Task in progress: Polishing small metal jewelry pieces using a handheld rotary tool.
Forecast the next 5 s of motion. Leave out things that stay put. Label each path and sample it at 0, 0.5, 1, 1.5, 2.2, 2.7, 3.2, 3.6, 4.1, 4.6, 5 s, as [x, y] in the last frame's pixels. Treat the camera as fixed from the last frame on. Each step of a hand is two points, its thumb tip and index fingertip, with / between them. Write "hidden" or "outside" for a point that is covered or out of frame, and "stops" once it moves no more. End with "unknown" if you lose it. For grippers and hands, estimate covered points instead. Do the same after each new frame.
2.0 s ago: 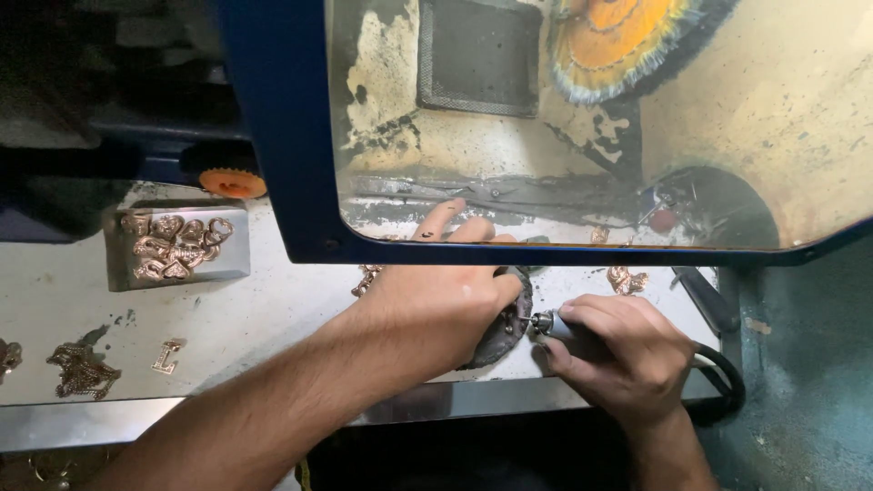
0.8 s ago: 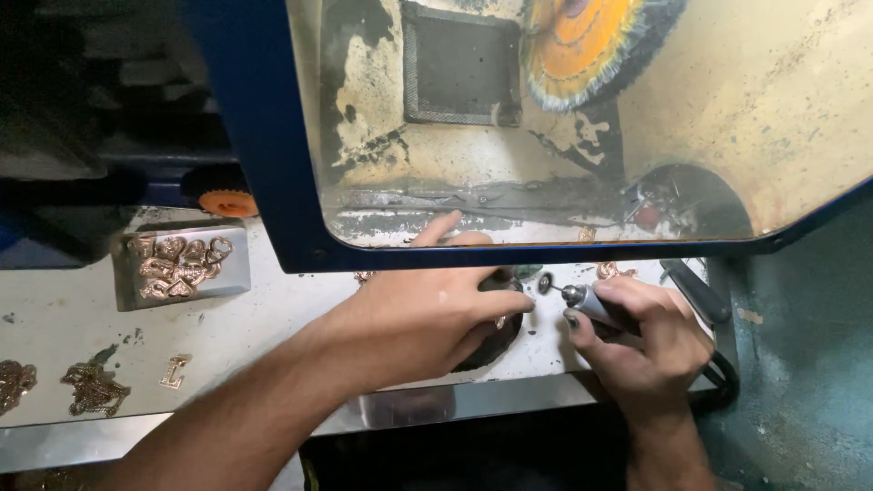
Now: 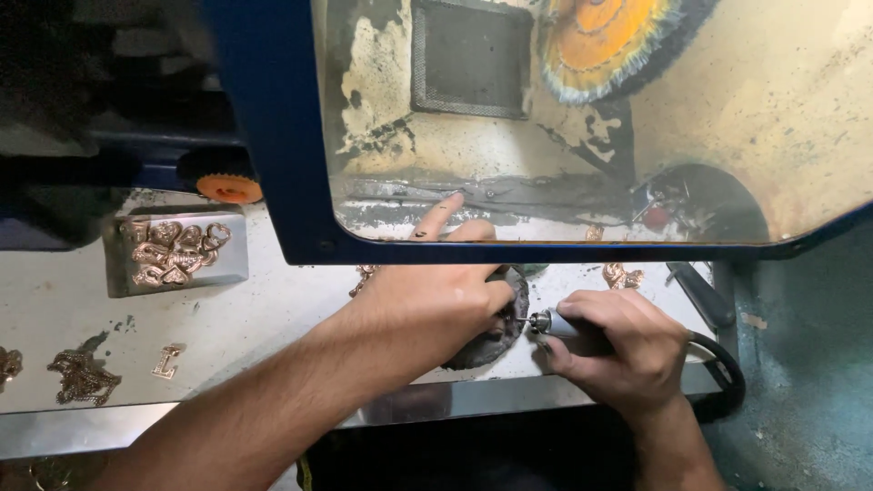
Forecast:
gray handheld rotary tool: [573, 327] [574, 325] [575, 330] [580, 328] [573, 325] [594, 325] [574, 334] [650, 324] stops
small rose-gold pendant: [498, 326] [496, 326] [499, 325] [503, 318] [502, 322] [503, 318] [506, 320] [512, 316] [516, 309] [499, 307] [396, 285]
left hand: [496, 304]/[482, 308] [498, 316]/[481, 305] [500, 319]/[478, 304] [501, 304]/[480, 305] [474, 288]/[474, 305] [499, 309]/[492, 309] [487, 292]/[477, 307] [489, 289]/[518, 285] [493, 290]/[490, 284] [474, 309]/[497, 305] [396, 289]/[411, 271]
right hand: [540, 343]/[565, 306] [541, 337]/[566, 303] [540, 343]/[562, 307] [552, 342]/[572, 309] [541, 343]/[564, 306] [563, 338]/[587, 307] [542, 346]/[561, 314] [619, 331]/[653, 305] stops

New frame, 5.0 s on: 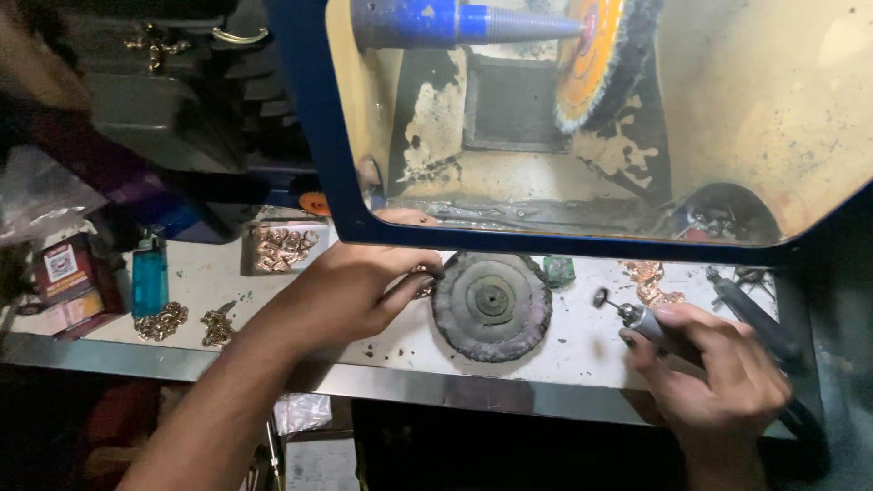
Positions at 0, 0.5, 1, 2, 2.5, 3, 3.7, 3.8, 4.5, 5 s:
gray handheld rotary tool: [663, 333] [705, 341] [759, 337] [733, 333] [618, 317] [627, 320] [600, 340] [588, 330] [574, 323] [576, 324]
left hand: [423, 282]/[438, 270] [405, 253]/[405, 253] [619, 287]/[628, 301] [526, 296]/[515, 294] [545, 325]/[547, 280] [521, 292]/[558, 283] [504, 281]/[498, 284] [504, 285]/[500, 282] [504, 281]/[500, 271] [508, 287]/[497, 282]
right hand: [633, 332]/[668, 316] [675, 331]/[716, 317] [738, 327]/[777, 316] [715, 332]/[758, 316] [599, 327]/[622, 293] [608, 327]/[630, 292] [578, 337]/[599, 310] [560, 334]/[587, 303] [550, 330]/[567, 297] [550, 332]/[568, 298]

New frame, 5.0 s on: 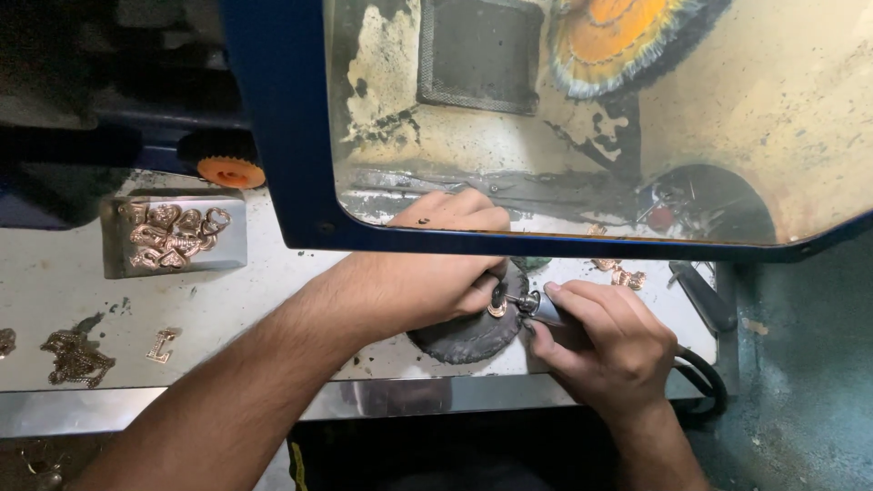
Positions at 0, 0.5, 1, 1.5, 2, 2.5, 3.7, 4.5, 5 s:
gray handheld rotary tool: [559, 314] [557, 313] [582, 331] [566, 325] [565, 332] [576, 333] [578, 335] [604, 304] [591, 335]
oval rose-gold pendant: [496, 307] [494, 306] [495, 318] [495, 319] [494, 322] [496, 319] [502, 321] [501, 323] [510, 324]
left hand: [487, 275]/[474, 270] [485, 274]/[473, 268] [505, 296]/[495, 289] [498, 296]/[489, 282] [497, 293]/[491, 279] [495, 340]/[483, 306] [493, 314]/[480, 313] [501, 321]/[494, 322] [498, 307]/[478, 323]
right hand: [530, 322]/[552, 286] [531, 321]/[548, 287] [550, 342]/[577, 312] [532, 333]/[561, 307] [530, 344]/[556, 313] [543, 340]/[571, 314] [543, 341]/[574, 319] [581, 294]/[605, 279] [552, 341]/[585, 313]

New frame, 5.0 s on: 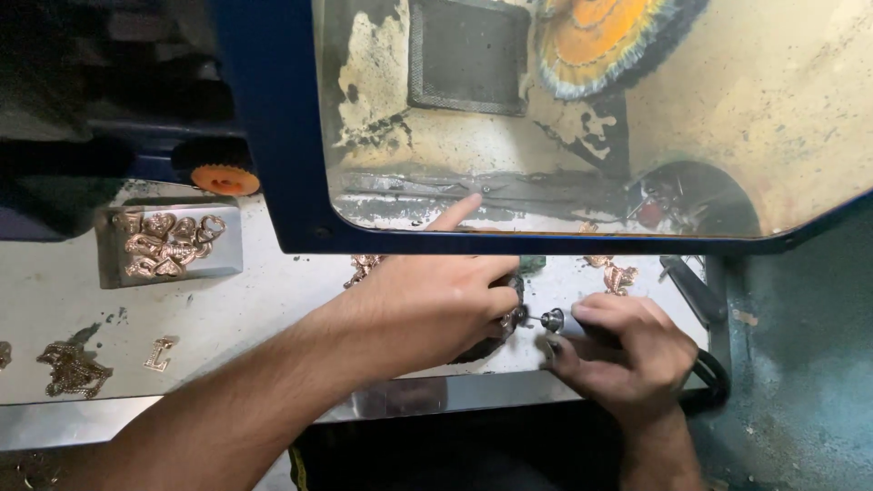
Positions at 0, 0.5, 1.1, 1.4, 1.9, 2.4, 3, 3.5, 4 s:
gray handheld rotary tool: [588, 329] [570, 329] [593, 324] [583, 326] [574, 322] [595, 318] [576, 321] [591, 322] [581, 330]
left hand: [496, 305]/[477, 321] [479, 298]/[468, 320] [499, 335]/[492, 308] [489, 294]/[487, 310] [498, 289]/[494, 312] [513, 334]/[497, 306] [478, 287]/[472, 316] [485, 290]/[473, 310] [496, 323]/[479, 302]

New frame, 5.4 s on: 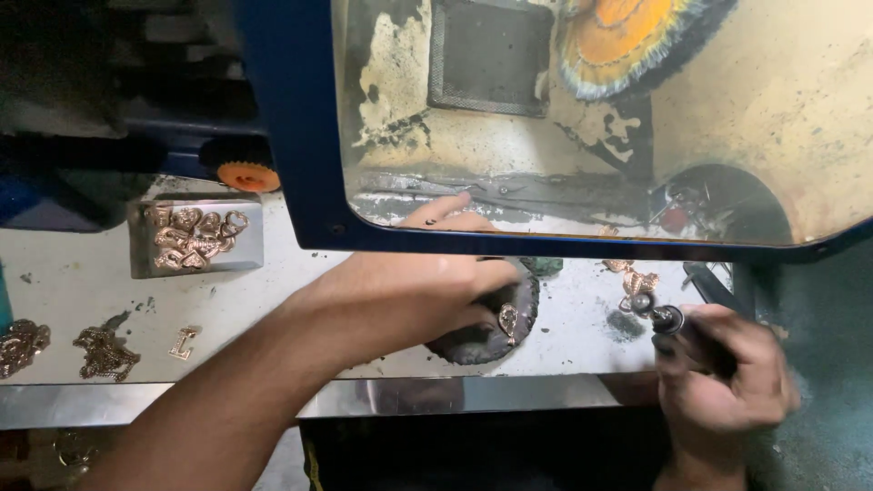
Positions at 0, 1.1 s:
oval rose-gold pendant: [507, 321] [499, 272]
left hand: [477, 324]/[489, 288] [481, 262]/[442, 232]
right hand: [661, 349]/[705, 314] [648, 325]/[688, 305]

